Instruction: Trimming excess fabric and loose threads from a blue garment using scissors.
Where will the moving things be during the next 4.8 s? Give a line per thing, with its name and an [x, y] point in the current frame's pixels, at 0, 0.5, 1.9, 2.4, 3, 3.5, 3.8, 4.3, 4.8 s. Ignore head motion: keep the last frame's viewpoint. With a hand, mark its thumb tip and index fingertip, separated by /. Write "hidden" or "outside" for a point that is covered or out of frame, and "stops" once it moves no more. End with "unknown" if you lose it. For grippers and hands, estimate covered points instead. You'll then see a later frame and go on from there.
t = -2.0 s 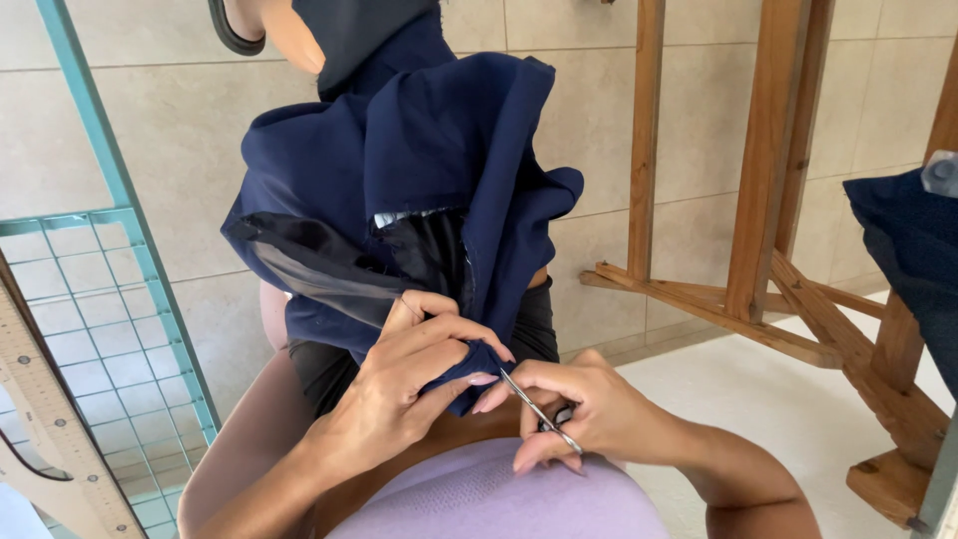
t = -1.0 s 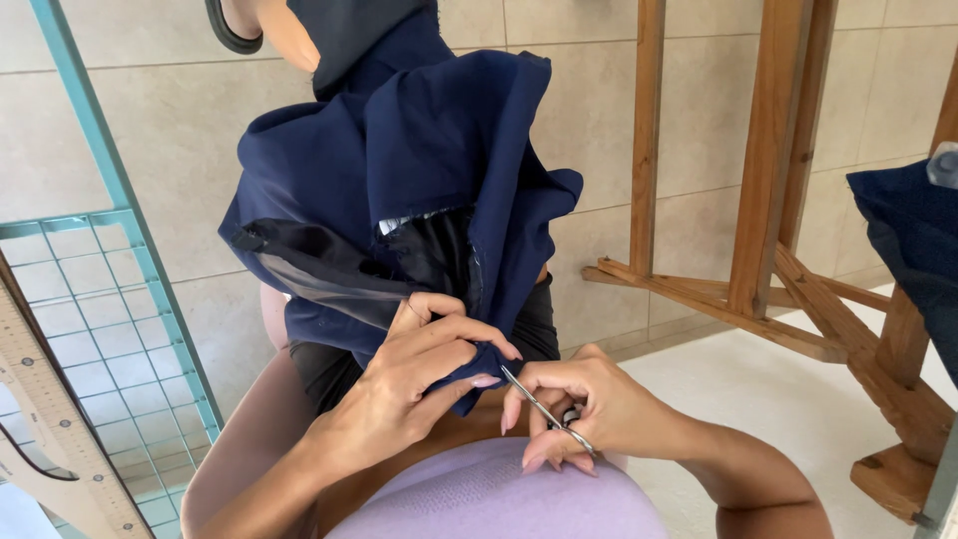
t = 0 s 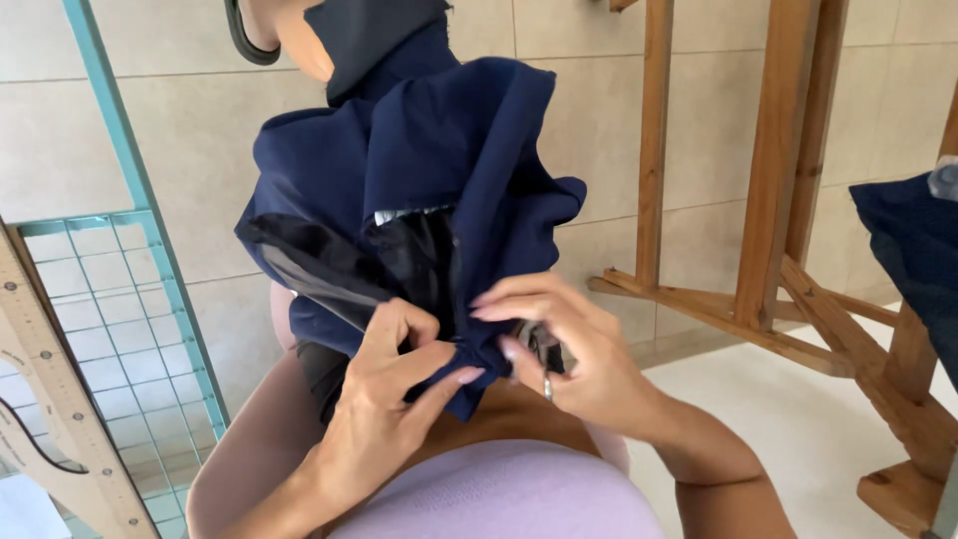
small metal scissors: [542, 356] [534, 351] [574, 351] [540, 425] [540, 415] [531, 414] stops
left hand: [471, 367]/[456, 366] [491, 379]/[464, 389] [494, 391]/[489, 399] [482, 370]/[481, 386] [478, 367]/[481, 386] [482, 370]/[478, 394] [482, 370]/[479, 390] [483, 372]/[494, 390] [486, 371]/[497, 395]
right hand: [500, 337]/[481, 316] [485, 358]/[513, 373] [524, 377]/[534, 337] [529, 508]/[503, 435] [523, 482]/[480, 418] [496, 463]/[498, 429] [496, 466]/[508, 438] [498, 464]/[510, 443] [511, 482]/[504, 447]

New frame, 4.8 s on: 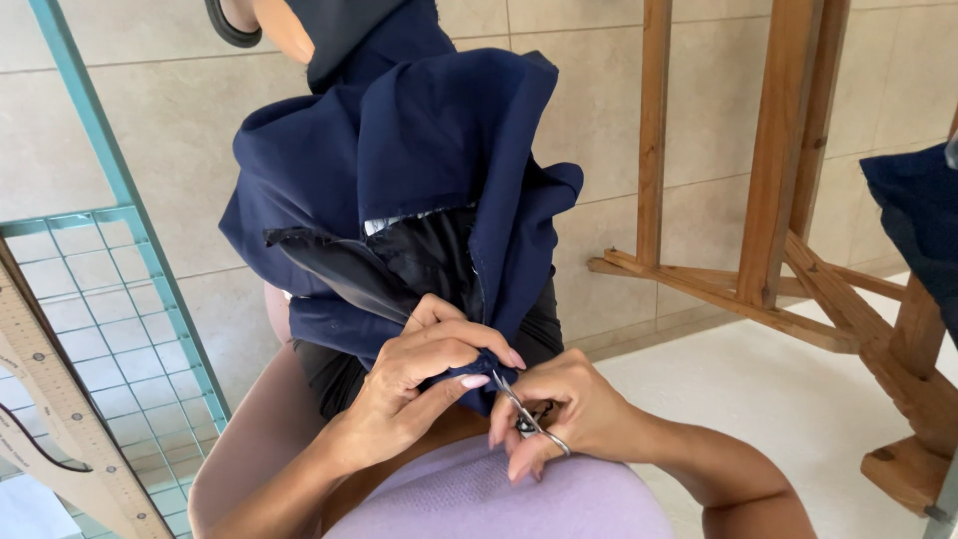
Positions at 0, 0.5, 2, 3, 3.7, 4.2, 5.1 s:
navy blue garment: [415, 226] [416, 226] [421, 232] [424, 269] [403, 232] [411, 238] [412, 235]
small metal scissors: [530, 416] [529, 416] [566, 343] [571, 320] [537, 408] [529, 402] [590, 418]
left hand: [480, 371]/[493, 394] [480, 370]/[495, 392] [473, 414]/[458, 399] [481, 398]/[480, 388] [463, 390]/[461, 383] [465, 397]/[473, 384] [461, 398]/[474, 383]
right hand: [510, 483]/[502, 445] [503, 478]/[502, 443] [518, 338]/[507, 336] [539, 289]/[518, 311] [518, 474]/[543, 401] [514, 473]/[563, 406] [532, 434]/[507, 404]

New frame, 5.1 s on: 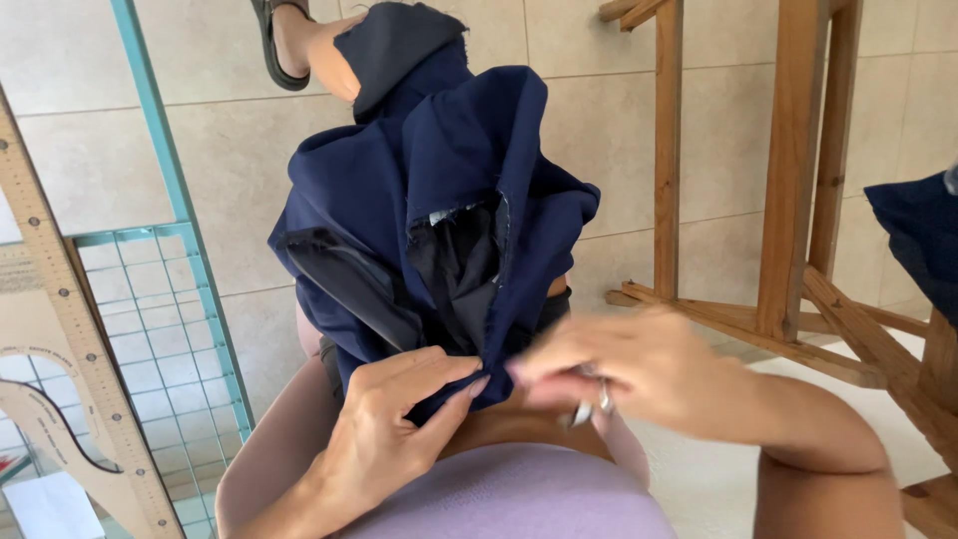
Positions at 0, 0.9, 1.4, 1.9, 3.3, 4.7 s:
navy blue garment: [436, 237] [430, 244] outside outside [411, 156] [417, 189]
small metal scissors: [590, 395] [554, 289] [957, 464] hidden [624, 213] [629, 351]
left hand: [474, 382]/[487, 370] [417, 355]/[456, 339] outside outside/[462, 427] [516, 258]/[432, 257] [536, 313]/[445, 322]
right hand: [537, 410]/[516, 381] [544, 254]/[544, 275] outside/[734, 499] unknown

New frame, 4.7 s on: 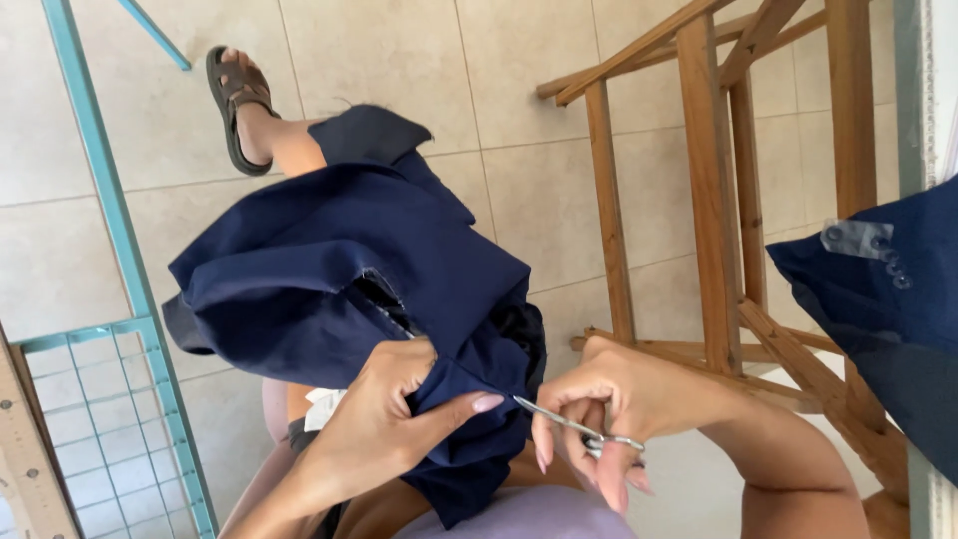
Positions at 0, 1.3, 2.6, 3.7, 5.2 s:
small metal scissors: [578, 427] [577, 420] [579, 428] [565, 356] [590, 450]
left hand: [499, 398]/[421, 414] [510, 407]/[439, 422] [520, 419]/[427, 400] [473, 392]/[470, 415] [528, 435]/[491, 449]
right hand: [608, 499]/[557, 465] [597, 489]/[542, 462] [591, 498]/[567, 473] [513, 391]/[520, 361] [618, 527]/[559, 481]

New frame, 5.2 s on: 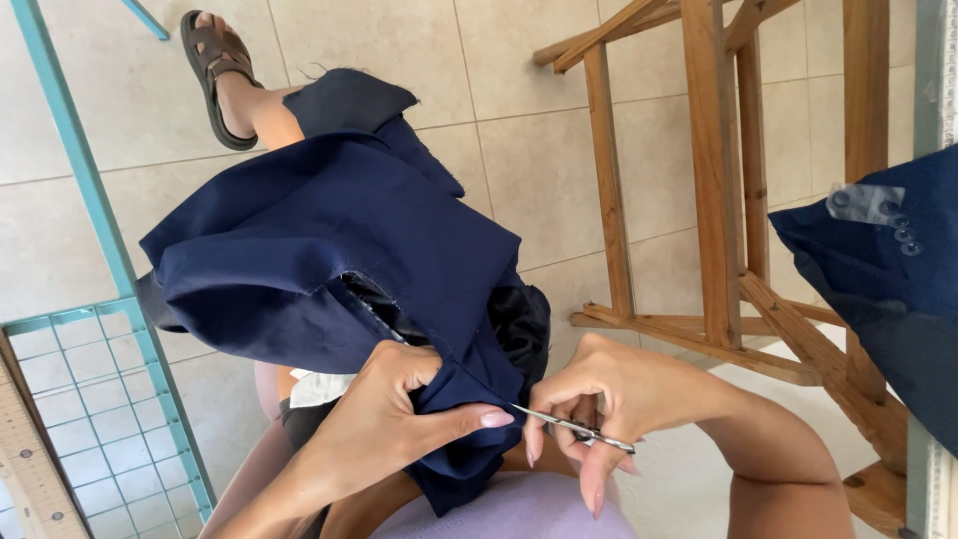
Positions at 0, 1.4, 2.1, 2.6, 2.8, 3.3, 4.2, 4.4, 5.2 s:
small metal scissors: [573, 428] [561, 427] [563, 428] [561, 427] [560, 426] [558, 426] [575, 359] [576, 356] [564, 404]
left hand: [508, 414]/[470, 429] [516, 417]/[411, 391] [521, 420]/[423, 403] [515, 417]/[426, 410] [514, 420]/[429, 415] [516, 414]/[434, 419] [498, 384]/[423, 392] [495, 387]/[424, 399] [507, 391]/[443, 411]
right hand: [599, 508]/[542, 460] [556, 502]/[553, 462] [547, 498]/[557, 466] [542, 497]/[554, 465] [537, 496]/[551, 466] [533, 490]/[554, 467] [520, 359]/[540, 364] [519, 356]/[534, 359] [550, 440]/[594, 407]

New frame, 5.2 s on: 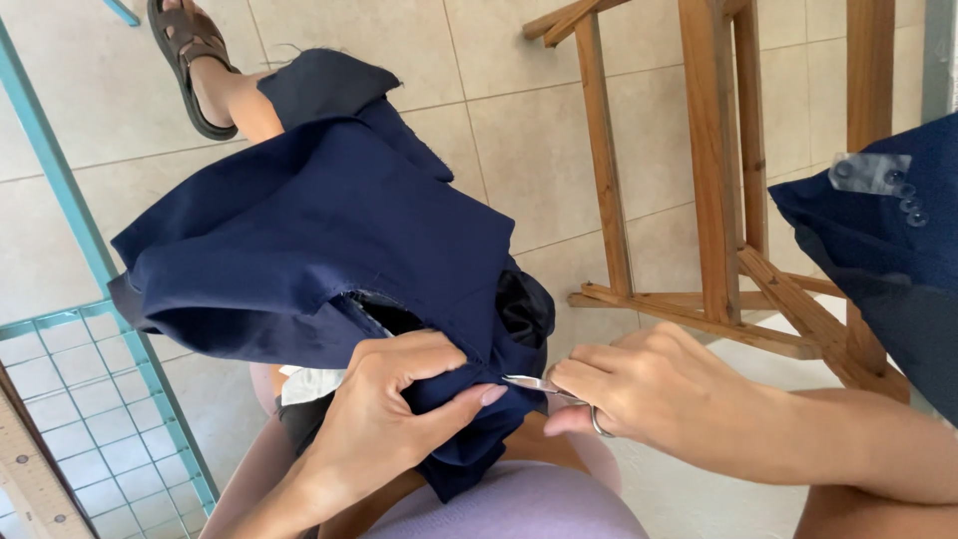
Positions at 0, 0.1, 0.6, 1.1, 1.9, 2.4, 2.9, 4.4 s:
left hand: [499, 384]/[432, 407] [498, 383]/[432, 406] [499, 383]/[446, 403] [506, 383]/[443, 410] [513, 385]/[477, 406] [511, 378]/[471, 406] [501, 374]/[477, 396] [488, 381]/[481, 399]
right hand: [546, 430]/[591, 396] [543, 431]/[588, 397] [539, 418]/[582, 391] [537, 413]/[588, 394] [524, 428]/[582, 399] [532, 440]/[585, 399] [531, 451]/[591, 402] [543, 447]/[582, 394]

